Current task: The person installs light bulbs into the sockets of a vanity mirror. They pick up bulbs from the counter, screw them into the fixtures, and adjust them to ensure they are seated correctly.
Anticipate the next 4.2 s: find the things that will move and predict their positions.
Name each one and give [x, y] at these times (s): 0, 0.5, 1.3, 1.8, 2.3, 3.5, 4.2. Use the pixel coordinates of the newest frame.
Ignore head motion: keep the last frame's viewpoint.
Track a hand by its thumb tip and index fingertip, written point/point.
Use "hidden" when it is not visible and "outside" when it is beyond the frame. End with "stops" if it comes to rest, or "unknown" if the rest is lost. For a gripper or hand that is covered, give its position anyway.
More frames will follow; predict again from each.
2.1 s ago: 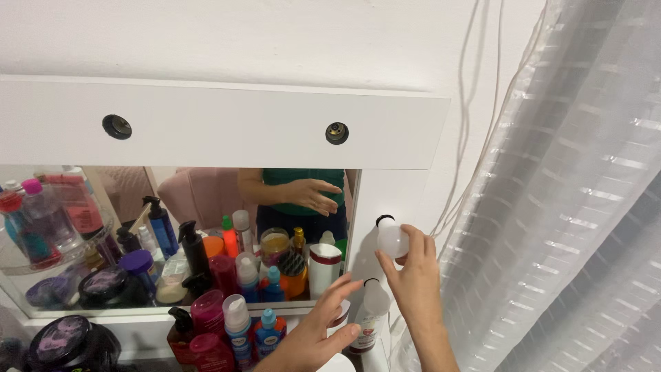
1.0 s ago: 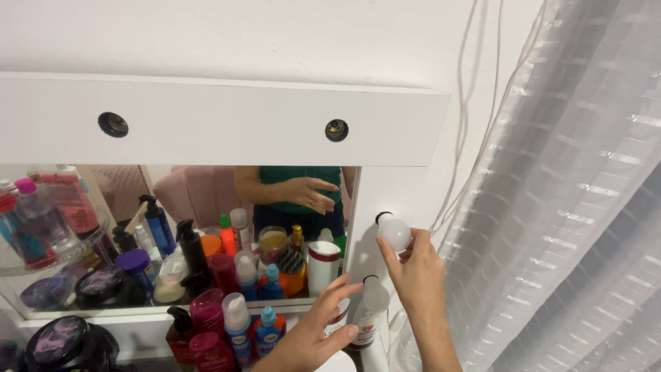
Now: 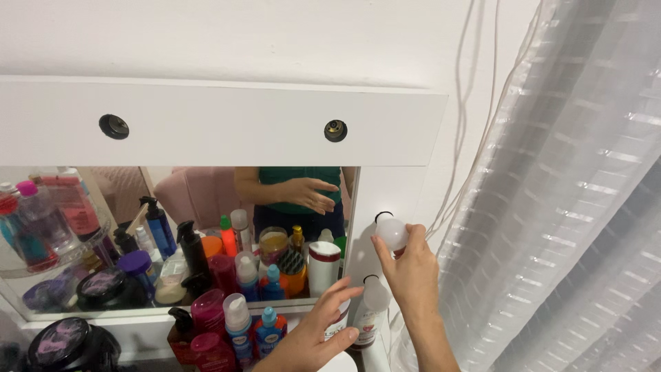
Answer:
right hand: [376, 236]/[405, 233] [372, 254]/[401, 220] [373, 246]/[415, 223] [377, 237]/[404, 241] [381, 257]/[390, 222] [375, 245]/[392, 218] [376, 241]/[394, 213]

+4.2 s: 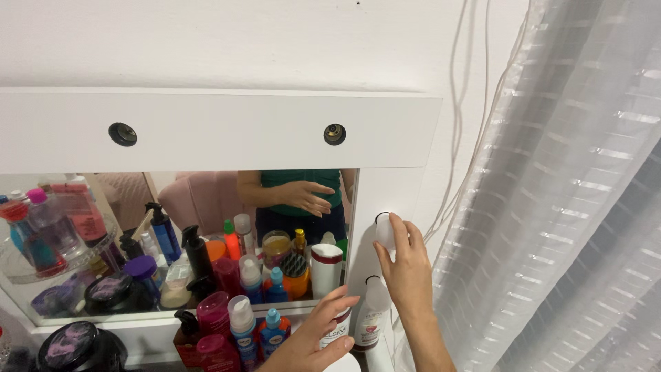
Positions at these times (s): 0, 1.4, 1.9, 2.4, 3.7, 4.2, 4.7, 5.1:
white light bulb: hidden outside outside outside [360, 316] [349, 156] [333, 148] [331, 146]
left hand: [348, 335]/[354, 302] [334, 367]/[341, 326] outside/[342, 342] outside/[338, 358] [293, 364]/[306, 343] [271, 362]/[289, 340] [271, 359]/[288, 341] [295, 330]/[305, 319]
right hand: [376, 242]/[393, 215] [395, 344]/[407, 325] outside outside [361, 338]/[371, 292] [343, 174]/[358, 133] [333, 168]/[335, 127] [322, 166]/[340, 125]

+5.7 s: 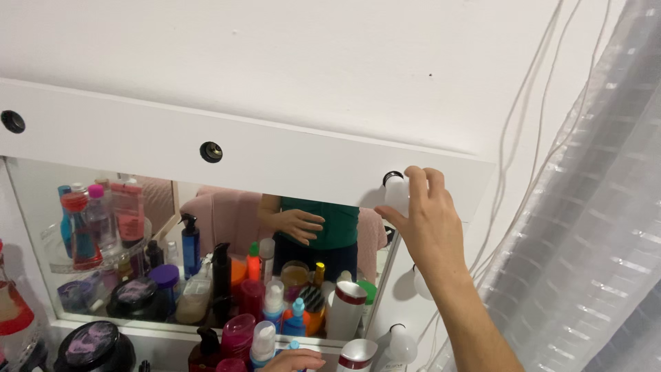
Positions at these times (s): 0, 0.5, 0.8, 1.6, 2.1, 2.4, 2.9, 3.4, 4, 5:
left hand: [318, 369]/[327, 361] [382, 221]/[389, 167] [390, 214]/[400, 174] [390, 211]/[397, 160] [391, 210]/[396, 160] [392, 209]/[395, 156] [389, 209]/[396, 157] [394, 213]/[394, 159] [390, 213]/[395, 157] [390, 212]/[394, 166]
right hand: [377, 210]/[410, 175] [379, 207]/[409, 181] [380, 212]/[398, 177] [385, 211]/[392, 179] [378, 206]/[412, 195] [386, 228]/[385, 177] [381, 206]/[411, 193] [381, 207]/[412, 205] [385, 211]/[416, 202] [379, 206]/[410, 194]

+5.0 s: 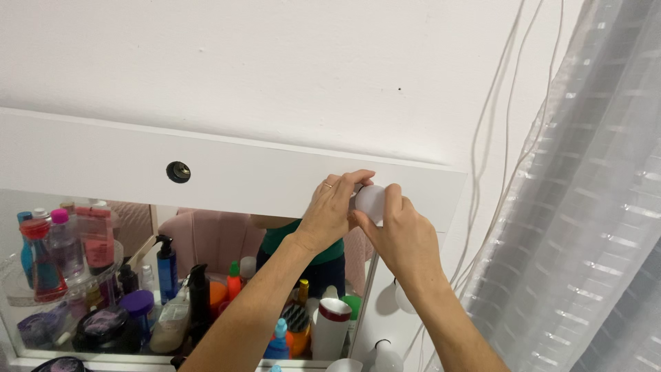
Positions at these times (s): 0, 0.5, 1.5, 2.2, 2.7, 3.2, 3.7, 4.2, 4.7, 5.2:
white light bulb: [371, 203] [369, 202] [371, 202] [370, 204] [371, 205] [381, 216] stops
left hand: [369, 220]/[371, 175] [368, 219]/[370, 175] [370, 218]/[371, 175] [369, 213]/[373, 177] [365, 216]/[376, 172] [344, 268]/[355, 224] outside outside outside outside
right hand: [358, 215]/[387, 202] [357, 217]/[382, 193] [362, 223]/[361, 190] [360, 218]/[370, 184] [361, 217]/[372, 185] [382, 294]/[403, 255] outside outside outside outside

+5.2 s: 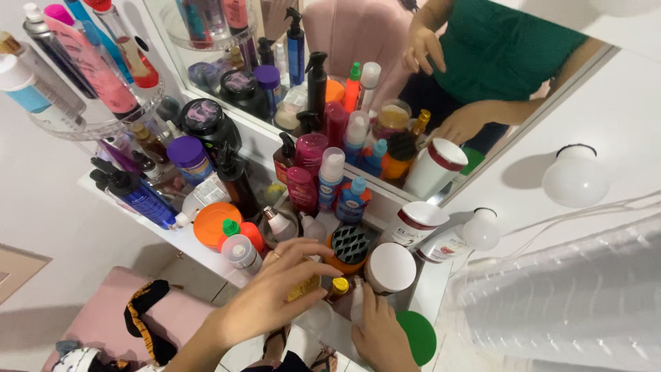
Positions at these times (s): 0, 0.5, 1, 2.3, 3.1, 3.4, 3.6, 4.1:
white light bulb: [358, 303] [376, 281] [221, 47] outside outside outside outside outside
left hand: [321, 298]/[333, 274] [325, 300]/[338, 238] [252, 135]/[253, 66] outside outside outside stops
right hand: [356, 332]/[368, 287] [371, 282]/[394, 246] [284, 119]/[317, 65] outside outside outside outside outside

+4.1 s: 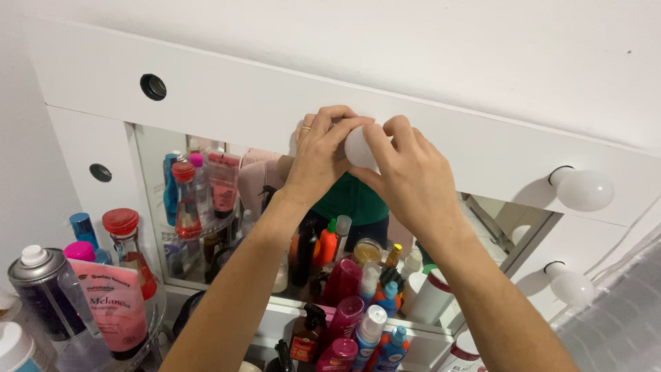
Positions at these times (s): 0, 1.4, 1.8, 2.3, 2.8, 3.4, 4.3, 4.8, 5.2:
left hand: [361, 153]/[368, 124] [358, 154]/[365, 123] [360, 157]/[365, 124] [359, 157]/[365, 123] [363, 160]/[365, 123] [363, 153]/[368, 122] [305, 207]/[301, 186] outside outside
right hand: [356, 173]/[366, 131] [353, 168]/[365, 126] [363, 165]/[352, 130] [359, 165]/[353, 132] [371, 167]/[349, 128] [363, 161]/[359, 120] [445, 241]/[466, 219] outside outside

